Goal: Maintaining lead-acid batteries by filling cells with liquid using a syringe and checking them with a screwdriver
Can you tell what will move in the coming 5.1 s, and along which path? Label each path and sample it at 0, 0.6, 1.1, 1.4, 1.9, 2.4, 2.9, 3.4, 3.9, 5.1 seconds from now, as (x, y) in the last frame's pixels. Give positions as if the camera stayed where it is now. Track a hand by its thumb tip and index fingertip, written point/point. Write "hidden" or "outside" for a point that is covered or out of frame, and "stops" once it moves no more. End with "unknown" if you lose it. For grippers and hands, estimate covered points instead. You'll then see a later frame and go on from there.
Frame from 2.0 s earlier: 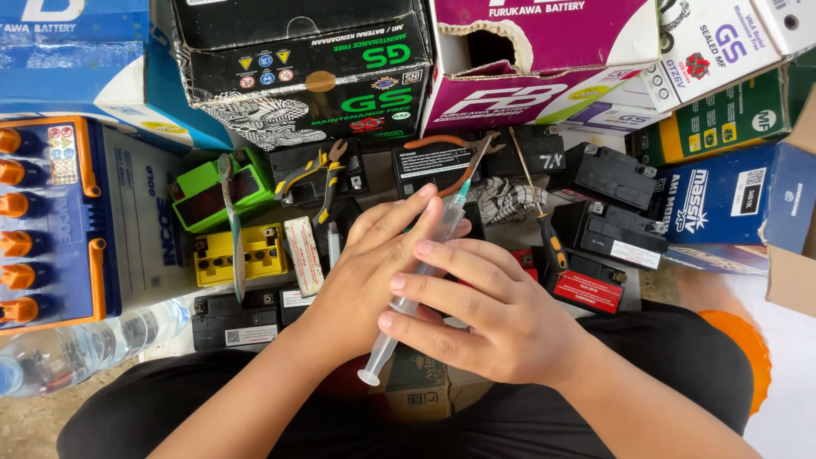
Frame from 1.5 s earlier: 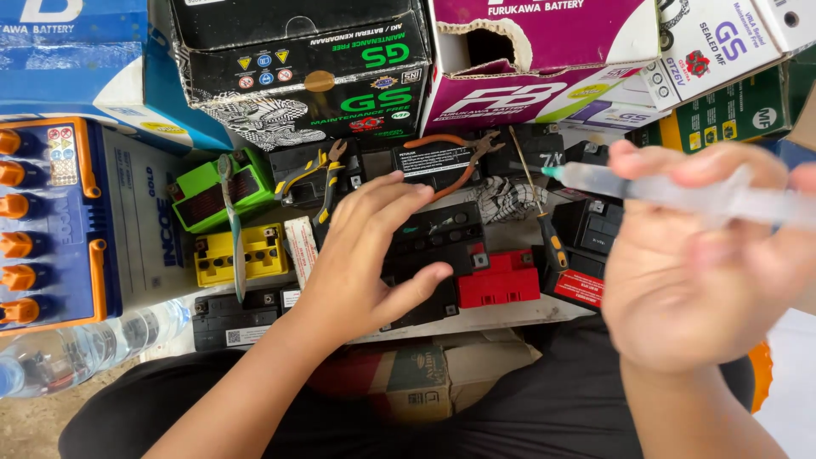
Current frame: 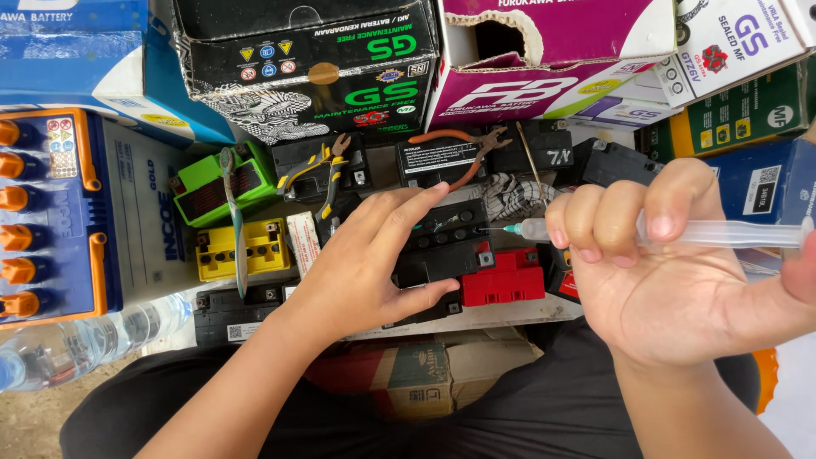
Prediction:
clear plastic syringe with green needle hub: (625, 231) (615, 234) (612, 236) (612, 235) (612, 235) (610, 234) (607, 233) (638, 246) (786, 340) (764, 336)
left hand: (451, 284)/(441, 186) (450, 285)/(440, 187) (450, 284)/(440, 188) (449, 285)/(441, 187) (449, 284)/(442, 188) (450, 284)/(442, 189) (451, 283)/(443, 189) (457, 300)/(424, 187) (490, 360)/(471, 319) (770, 370)/(787, 372)
right hand: (810, 249)/(664, 242) (801, 250)/(666, 229) (775, 240)/(663, 226) (764, 238)/(663, 221) (746, 233)/(668, 219) (719, 227)/(670, 216) (687, 224)/(672, 209) (755, 250)/(713, 194) (724, 345)/outside (766, 340)/(753, 323)

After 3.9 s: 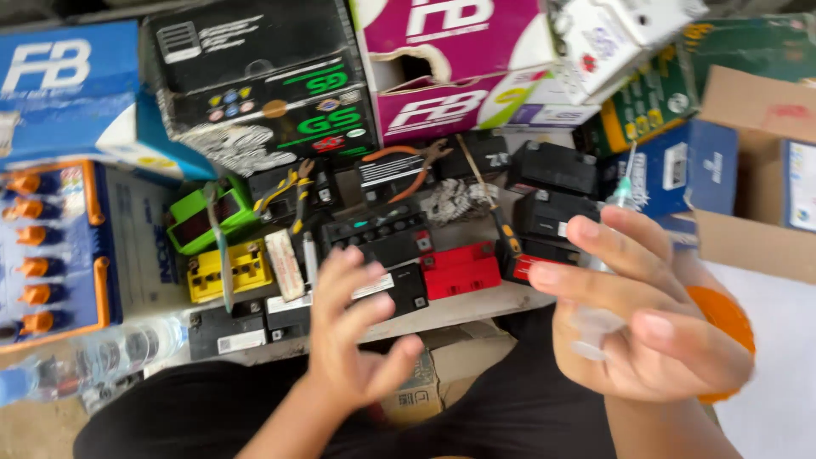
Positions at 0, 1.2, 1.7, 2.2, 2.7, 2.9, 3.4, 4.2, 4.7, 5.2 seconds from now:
clear plastic syringe with green needle hub: (604, 268) (700, 286) (675, 278) (667, 275) (668, 280) (664, 285) (662, 289) (654, 288) (653, 288) (661, 289)
left hand: (419, 333)/(388, 296) (703, 316)/(717, 315) (661, 305)/(665, 301) (652, 312)/(654, 301) (640, 309)/(645, 302) (637, 313)/(644, 306) (641, 312)/(647, 307) (640, 311)/(647, 303) (646, 312)/(646, 305) (658, 314)/(651, 309)
right hand: (574, 282)/(642, 322) (704, 290)/(696, 277) (679, 274)/(676, 283) (659, 273)/(665, 284) (660, 280)/(667, 288) (651, 285)/(660, 293) (647, 288)/(661, 301) (647, 285)/(656, 301) (643, 285)/(656, 301) (648, 285)/(662, 300)

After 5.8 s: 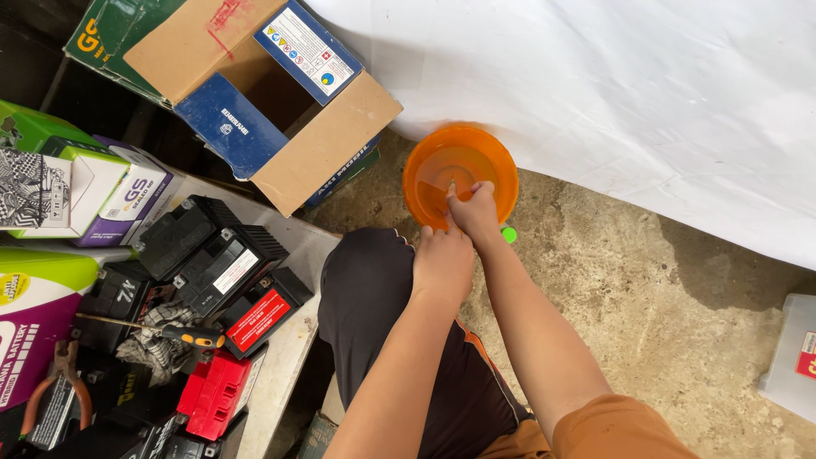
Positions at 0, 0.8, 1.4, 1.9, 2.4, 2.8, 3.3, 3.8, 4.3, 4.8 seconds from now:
left hand: (457, 256)/(454, 252) (455, 252)/(453, 255) (456, 251)/(453, 264) (456, 257)/(454, 267) (458, 259)/(456, 265) (458, 260)/(457, 268) (461, 258)/(460, 278) (462, 261)/(462, 282) stops

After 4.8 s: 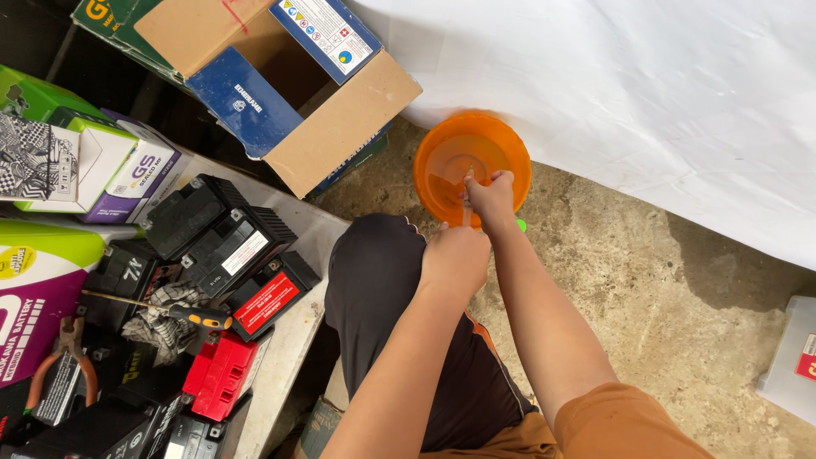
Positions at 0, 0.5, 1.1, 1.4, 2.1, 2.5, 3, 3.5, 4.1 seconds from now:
clear plastic syringe with green needle hub: (468, 196) (466, 197) (460, 213) (443, 287) outside outside outside outside outside
left hand: (467, 247)/(466, 269) (466, 248)/(466, 270) (465, 285)/(485, 253) (391, 355)/(381, 327) outside outside outside outside outside
right hand: (466, 176)/(490, 177) (465, 177)/(488, 178) (453, 183)/(473, 185) (435, 255)/(450, 247) (360, 440)/(340, 432) outside outside outside outside

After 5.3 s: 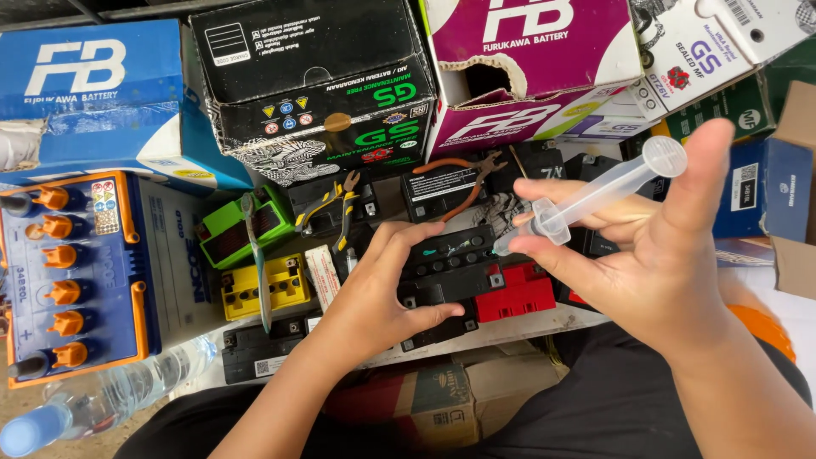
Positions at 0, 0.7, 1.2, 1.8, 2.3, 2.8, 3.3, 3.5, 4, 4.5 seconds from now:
right hand: (530, 250)/(719, 143) (521, 260)/(680, 147) (513, 256)/(633, 121) (526, 242)/(742, 150) (537, 239)/(688, 117) (539, 228)/(718, 120) (524, 224)/(572, 187) (514, 224)/(555, 203) (509, 218)/(548, 196) (509, 214)/(544, 196)

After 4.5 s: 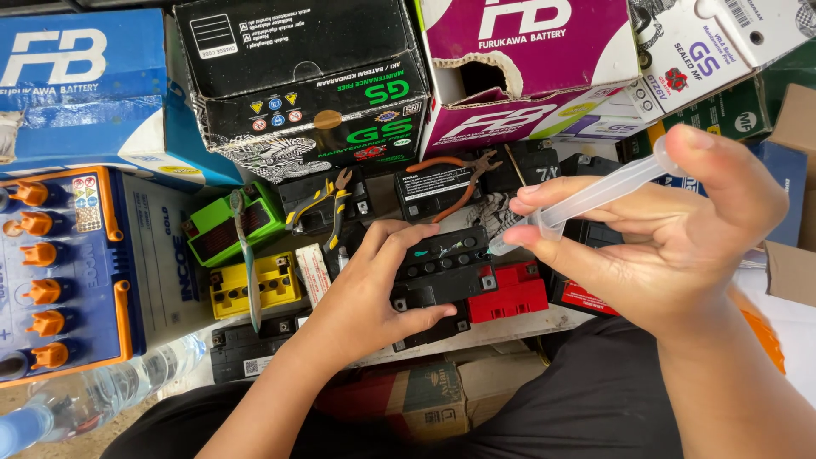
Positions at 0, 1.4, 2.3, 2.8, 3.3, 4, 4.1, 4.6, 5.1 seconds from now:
clear plastic syringe with green needle hub: (541, 226) (538, 228) (526, 220) (521, 218) (526, 222) (541, 225) stops
right hand: (502, 214)/(539, 195) (512, 234)/(646, 142) (511, 231)/(624, 134) (518, 243)/(605, 134) (522, 248)/(612, 137) (538, 237)/(658, 151) stops

